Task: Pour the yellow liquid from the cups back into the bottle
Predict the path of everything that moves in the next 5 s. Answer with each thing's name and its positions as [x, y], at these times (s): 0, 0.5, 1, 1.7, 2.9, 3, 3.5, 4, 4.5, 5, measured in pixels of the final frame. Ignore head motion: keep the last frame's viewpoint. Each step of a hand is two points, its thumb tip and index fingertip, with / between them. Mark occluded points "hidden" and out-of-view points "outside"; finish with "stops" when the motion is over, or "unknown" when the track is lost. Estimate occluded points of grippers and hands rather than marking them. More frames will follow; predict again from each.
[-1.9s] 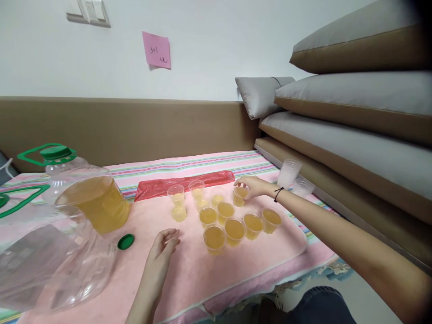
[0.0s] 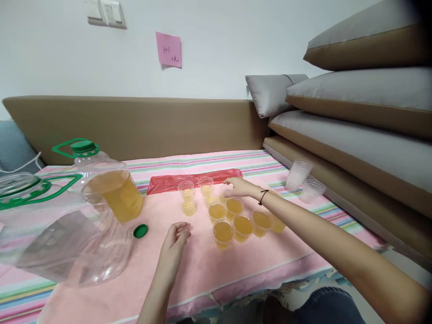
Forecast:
empty clear plastic cup: [225, 198] [229, 192] [229, 189] [220, 192] [216, 195] [216, 195] [214, 196] stops
left hand: [190, 226]/[187, 225] [185, 232]/[183, 229] [184, 233]/[184, 229] [182, 235]/[183, 229] [179, 237]/[181, 231] [179, 237]/[181, 231] [179, 238]/[180, 231] [175, 240]/[176, 234] [170, 243]/[172, 237] [170, 242]/[172, 237]
right hand: [225, 196]/[222, 184] [227, 194]/[223, 182] [227, 190]/[228, 170] [223, 194]/[213, 174] [224, 191]/[208, 178] [224, 191]/[208, 179] [221, 190]/[203, 183] [216, 191]/[198, 190] [219, 190]/[197, 191] [224, 191]/[200, 191]

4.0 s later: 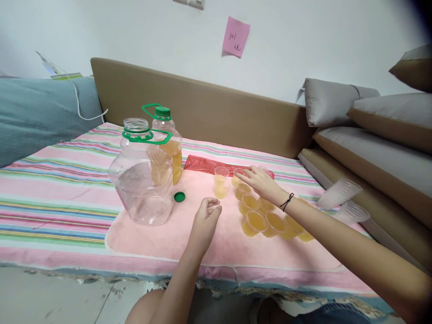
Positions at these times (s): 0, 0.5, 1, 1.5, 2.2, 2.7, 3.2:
empty clear plastic cup: [251, 184] [251, 184] [252, 184] [260, 182] [368, 197] [358, 202] [357, 205]
left hand: [220, 207]/[218, 203] [217, 207]/[216, 204] [216, 207]/[216, 204] [216, 207]/[215, 203] [231, 199]/[221, 198] unknown
right hand: [255, 179]/[237, 174] [257, 180]/[236, 175] [262, 182]/[238, 175] [265, 183]/[253, 164] [372, 191]/[407, 178] [358, 200]/[374, 183] [353, 204]/[367, 186]

